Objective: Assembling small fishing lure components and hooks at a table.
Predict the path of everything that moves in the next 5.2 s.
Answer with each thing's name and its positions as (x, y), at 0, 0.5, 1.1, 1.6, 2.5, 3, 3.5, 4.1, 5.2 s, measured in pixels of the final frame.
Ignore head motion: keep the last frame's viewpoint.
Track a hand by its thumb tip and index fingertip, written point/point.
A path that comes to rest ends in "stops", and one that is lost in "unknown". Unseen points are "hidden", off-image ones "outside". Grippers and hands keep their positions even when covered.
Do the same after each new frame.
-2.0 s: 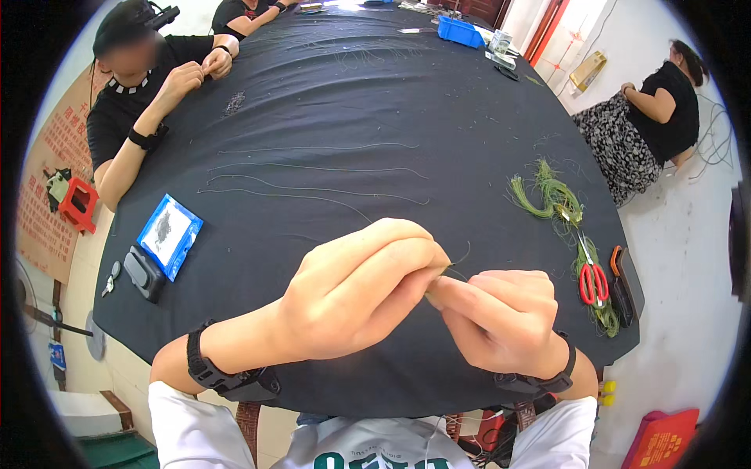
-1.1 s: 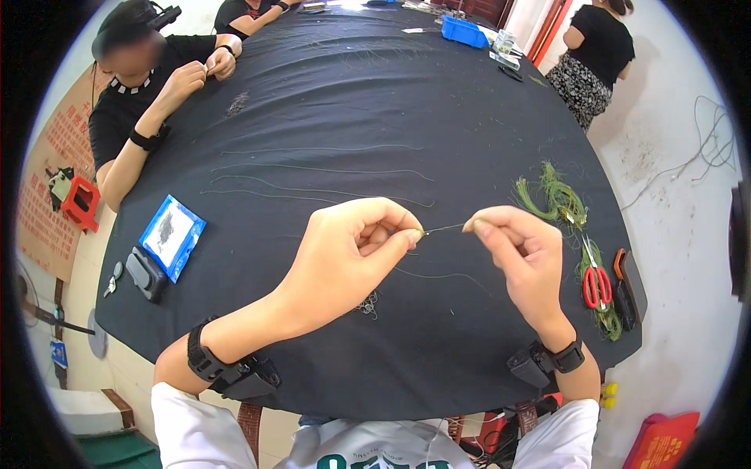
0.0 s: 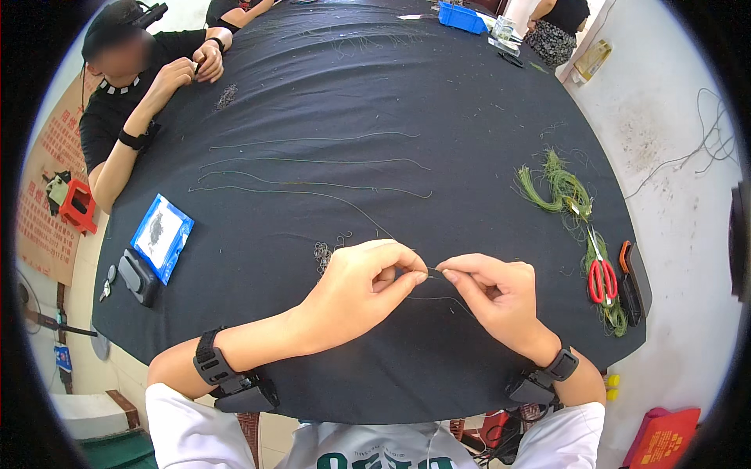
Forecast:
left hand: (413, 279)/(415, 271) (416, 284)/(417, 274) (409, 271)/(410, 264) (415, 280)/(424, 274) (421, 285)/(425, 278) (419, 289)/(425, 281) (416, 282)/(420, 272) (417, 263)/(423, 264) (422, 290)/(427, 278)
right hand: (450, 274)/(446, 266) (446, 288)/(441, 280) (459, 269)/(455, 266) (442, 287)/(443, 249) (443, 285)/(430, 284) (445, 288)/(431, 291) (455, 267)/(451, 264) (439, 286)/(436, 279) (457, 278)/(455, 268)

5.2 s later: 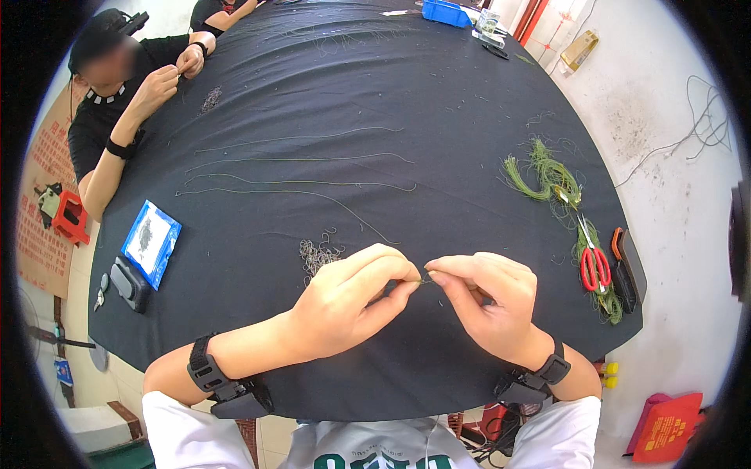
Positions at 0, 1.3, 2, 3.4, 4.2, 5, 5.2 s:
green fishing line with hook: (425, 279) (424, 287) (431, 285) (431, 291) (442, 294) stops
left hand: (405, 288)/(409, 275) (405, 290)/(408, 284) (404, 282)/(412, 274) (408, 286)/(416, 276) (420, 301)/(430, 291) (410, 289)/(421, 281) (407, 293)/(418, 281)
right hand: (440, 275)/(437, 264) (422, 294)/(415, 283) (436, 307)/(431, 296) (423, 316)/(417, 304) (453, 278)/(449, 266) (427, 312)/(419, 297) (434, 316)/(425, 303)

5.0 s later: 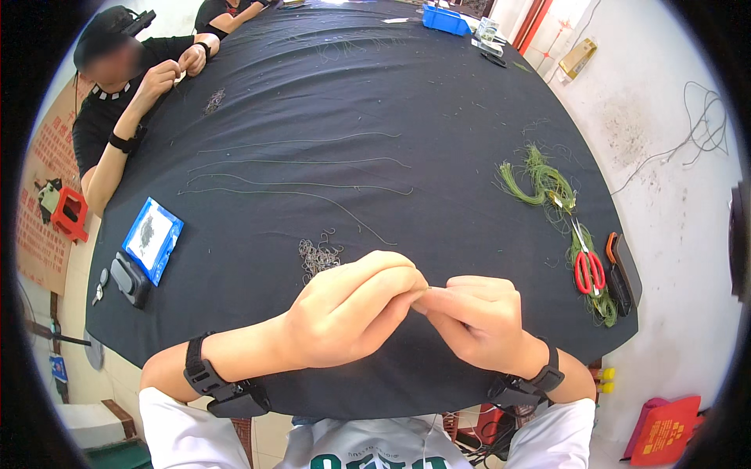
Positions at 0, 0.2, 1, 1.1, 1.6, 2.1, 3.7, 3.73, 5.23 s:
left hand: (406, 286)/(417, 278) (404, 291)/(414, 279) (418, 301)/(426, 287) (418, 298)/(429, 287) (410, 293)/(421, 286) (408, 289)/(419, 282) (414, 303)/(423, 297) (414, 302)/(424, 296) (408, 283)/(415, 278)
right hand: (423, 310)/(415, 295) (429, 314)/(420, 300) (450, 277)/(446, 265) (451, 276)/(447, 263) (429, 297)/(422, 285) (428, 313)/(421, 300) (442, 288)/(437, 277) (441, 290)/(435, 279) (430, 291)/(432, 282)

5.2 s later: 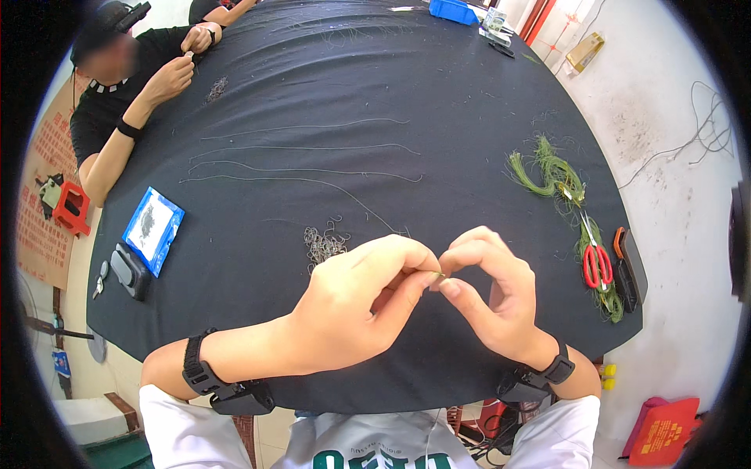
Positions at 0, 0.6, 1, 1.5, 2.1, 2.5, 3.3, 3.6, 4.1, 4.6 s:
green fishing line with hook: (440, 277) (446, 251) (439, 247) (431, 255) (458, 217) (473, 211) (457, 216) (463, 222) (474, 222) (471, 229)
left hand: (420, 274)/(427, 269) (416, 271)/(422, 265) (423, 275)/(437, 249) (417, 271)/(416, 263) (409, 241)/(407, 247) (410, 245)/(408, 251) (398, 233)/(393, 237) (397, 241)/(397, 237) (403, 256)/(411, 248) (404, 260)/(412, 255)
right hand: (442, 282)/(444, 273) (471, 243)/(453, 243) (447, 268)/(434, 263) (441, 267)/(429, 263) (542, 176)/(526, 170) (573, 163)/(564, 155) (576, 161)/(569, 156) (421, 255)/(411, 236) (437, 254)/(429, 258) (435, 263)/(427, 264)

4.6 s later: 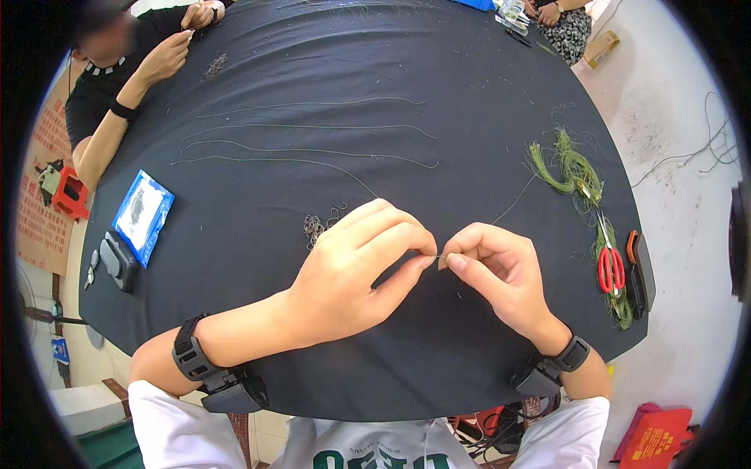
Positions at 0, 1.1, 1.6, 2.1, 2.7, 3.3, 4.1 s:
left hand: (417, 254)/(428, 248) (422, 269)/(430, 259) unknown
right hand: (452, 258)/(443, 259) (453, 271)/(443, 266) (450, 276)/(440, 276) (457, 272)/(443, 278) (455, 272)/(443, 282) (453, 268)/(439, 279) (458, 265)/(443, 262)

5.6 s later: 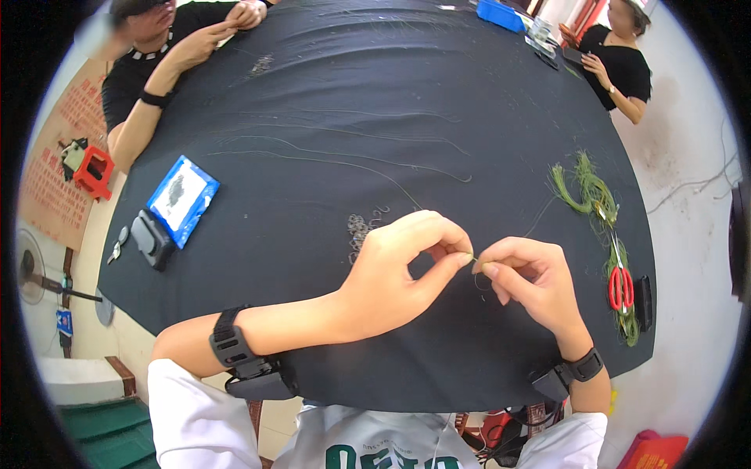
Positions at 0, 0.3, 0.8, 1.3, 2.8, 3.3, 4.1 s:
green fishing line with hook: (523, 237) (439, 192) (350, 90) (356, 102) (397, 118) stops
bundle of green fishing lines: (588, 191) (588, 191) (588, 191) (588, 191) (596, 195) (583, 212) (580, 220)
left hand: (460, 256)/(462, 249) (384, 162)/(384, 161) (245, 98)/(247, 97) (243, 104)/(241, 103) (422, 251)/(422, 234) (465, 263)/(472, 231) (462, 243)/(459, 230)
right hand: (488, 269)/(477, 267) (498, 230)/(496, 234) (460, 110)/(457, 115) (493, 107)/(489, 108) (557, 203)/(558, 195) (510, 241)/(512, 238) (508, 239)/(502, 235)

